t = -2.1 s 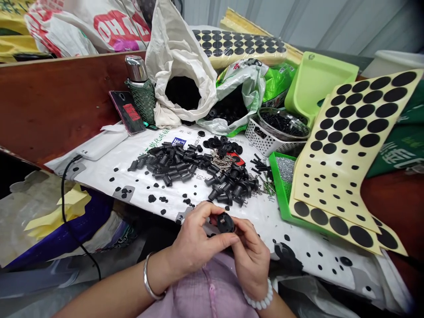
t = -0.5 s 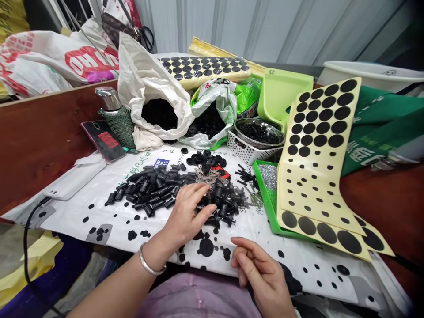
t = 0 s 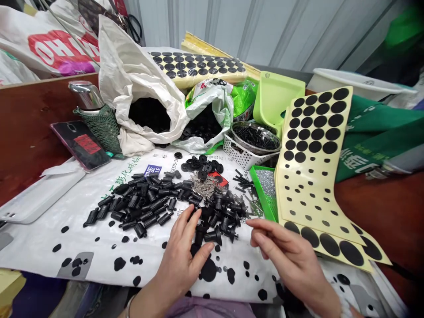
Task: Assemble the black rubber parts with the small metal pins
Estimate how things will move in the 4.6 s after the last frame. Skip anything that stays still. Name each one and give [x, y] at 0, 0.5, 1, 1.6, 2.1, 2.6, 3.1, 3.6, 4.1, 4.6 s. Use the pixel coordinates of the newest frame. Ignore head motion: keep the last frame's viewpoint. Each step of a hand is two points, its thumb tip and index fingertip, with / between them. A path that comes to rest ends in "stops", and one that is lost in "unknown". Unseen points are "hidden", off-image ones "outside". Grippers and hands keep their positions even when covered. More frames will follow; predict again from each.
black rubber disc: hidden hidden hidden [177, 225] [173, 227] [173, 233] [167, 264] [193, 285] [197, 286] [199, 281]
small metal pin: hidden hidden hidden hidden hidden hidden [192, 257] [205, 288] [208, 292] [204, 284]
left hand: [205, 240]/[200, 211] [201, 240]/[197, 211] [189, 231]/[188, 209] [180, 226]/[183, 211] [171, 226]/[181, 216] [170, 232]/[179, 219] [155, 259]/[180, 251] [196, 299]/[197, 268] [196, 293]/[199, 270] [203, 279]/[206, 282]
right hand: [256, 235]/[247, 224] [204, 175]/[205, 174] [197, 175]/[196, 170] [188, 221]/[185, 202] [212, 179]/[212, 174] [213, 173]/[213, 169] [204, 252]/[196, 250] [213, 295]/[204, 295] [216, 300]/[202, 294] [209, 284]/[204, 291]

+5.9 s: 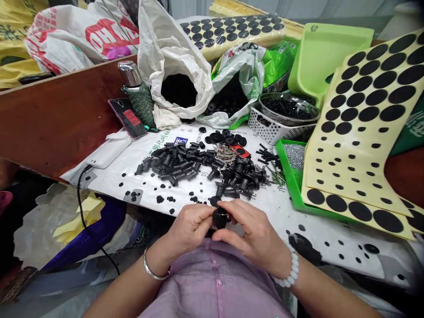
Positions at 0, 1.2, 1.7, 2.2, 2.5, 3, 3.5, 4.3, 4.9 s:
black rubber disc: [221, 217] [248, 203] [246, 216] [246, 216] [238, 227] [232, 223] [229, 229] [226, 213] hidden
small metal pin: hidden [255, 201] [245, 214] [247, 214] hidden hidden hidden hidden hidden
black rubber cylinder: hidden [207, 185] [226, 213] [225, 216] [227, 223] [225, 224] [222, 227] [222, 223] hidden
left hand: [215, 216]/[222, 226] [205, 188]/[209, 180] [226, 216]/[229, 209] [224, 221]/[228, 212] [230, 223]/[233, 218] [218, 210]/[225, 192] [214, 210]/[223, 195] [212, 216]/[224, 201] [226, 189]/[220, 164]
right hand: [215, 239]/[218, 206] [259, 206]/[255, 201] [260, 217]/[251, 212] [258, 217]/[249, 213] [250, 234]/[239, 221] [235, 235]/[228, 212] [226, 245]/[222, 215] [223, 211]/[225, 233] [267, 150]/[267, 150]

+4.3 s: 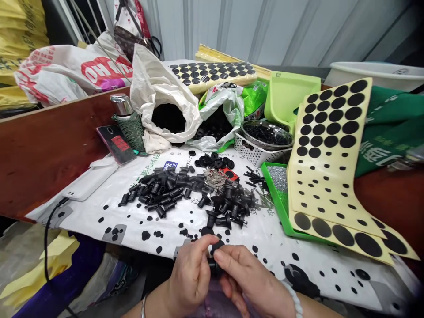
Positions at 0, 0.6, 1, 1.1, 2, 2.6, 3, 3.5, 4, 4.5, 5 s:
small metal pin: hidden hidden hidden hidden hidden hidden [223, 167] [232, 177] [243, 185] [246, 200] [260, 191]
left hand: [203, 255]/[214, 236] [216, 219]/[209, 193] [211, 214]/[204, 193] [212, 214]/[206, 193] [213, 215]/[206, 194] [206, 214]/[203, 196] [207, 204]/[206, 189] [230, 182]/[228, 177] [243, 193]/[240, 193] [249, 197]/[247, 200] [224, 166]/[224, 162]
right hand: [213, 248]/[217, 276] [252, 176]/[252, 174] [230, 174]/[230, 170] [223, 173]/[223, 170] [210, 185]/[212, 184] [209, 175]/[209, 173] [227, 159]/[228, 162] [239, 166]/[238, 163] [250, 181]/[245, 176] [252, 205]/[244, 194] [265, 197]/[262, 192]

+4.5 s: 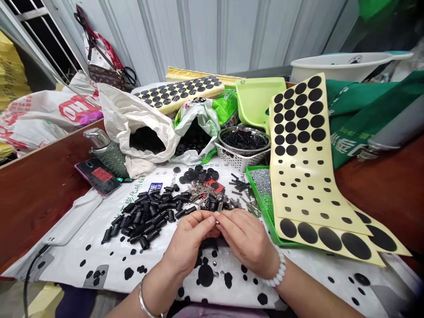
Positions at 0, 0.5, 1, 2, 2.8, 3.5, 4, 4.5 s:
small metal pin: [217, 222] [233, 208] [233, 208] [200, 246] [195, 245] [196, 262] [198, 266] hidden
black rubber disc: hidden [201, 173] [198, 179] [196, 239] [197, 247] [191, 264] [194, 273] [194, 273]
left hand: [218, 219]/[220, 221] [206, 180]/[206, 175] [207, 182]/[203, 177] [195, 243]/[197, 219] [195, 246]/[197, 241] [194, 279]/[196, 247] [186, 279]/[193, 260] [185, 273]/[195, 271]
right hand: [223, 225]/[212, 217] [238, 213]/[234, 208] [241, 213]/[239, 208] [209, 252]/[202, 251] [201, 250]/[199, 256] [199, 262]/[201, 269] [202, 271]/[200, 273] [196, 289]/[189, 263]

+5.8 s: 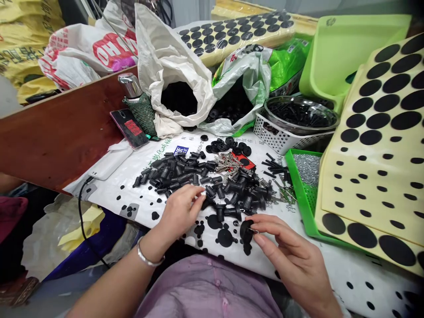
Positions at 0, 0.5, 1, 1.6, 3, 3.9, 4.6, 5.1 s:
small metal pin: [255, 233] [266, 237] [271, 239] [262, 225] [234, 248] hidden hidden hidden
black rubber disc: [247, 232] [258, 237] [264, 240] [255, 227] [225, 244] [220, 243] hidden hidden
black rubber cylinder: hidden hidden hidden [229, 215] [216, 241] [210, 242] hidden hidden
left hand: [204, 197]/[205, 194] [216, 187]/[209, 188] [216, 189]/[211, 191] [225, 222]/[227, 209] [217, 243]/[220, 234] [212, 249]/[216, 241] [203, 191]/[208, 183] [207, 183]/[209, 183]
right hand: [257, 237]/[253, 232] [270, 244]/[265, 238] [276, 247]/[271, 241] [271, 236]/[267, 228] [223, 267]/[224, 224] [220, 253]/[214, 230] [254, 229]/[246, 211] [245, 217]/[237, 204]

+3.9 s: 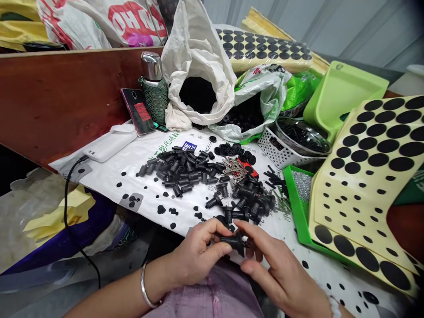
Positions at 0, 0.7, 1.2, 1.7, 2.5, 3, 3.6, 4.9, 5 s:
black rubber cylinder with flange: hidden hidden [251, 212] [243, 201] [241, 210] [233, 205] [238, 210] [248, 217] [248, 217]
left hand: [229, 248]/[231, 241] [221, 191]/[225, 184] [219, 183]/[220, 184] [242, 208]/[245, 191] [239, 213]/[246, 201] [231, 210]/[236, 196] [229, 212]/[244, 198] [250, 226]/[246, 185] [249, 226]/[247, 185]
right hand: [243, 252]/[235, 230] [274, 233]/[266, 215] [265, 220]/[258, 208] [257, 206]/[248, 216] [247, 217]/[241, 212] [241, 212]/[237, 210] [253, 196]/[234, 219] [307, 186]/[292, 193] [297, 179]/[286, 188]

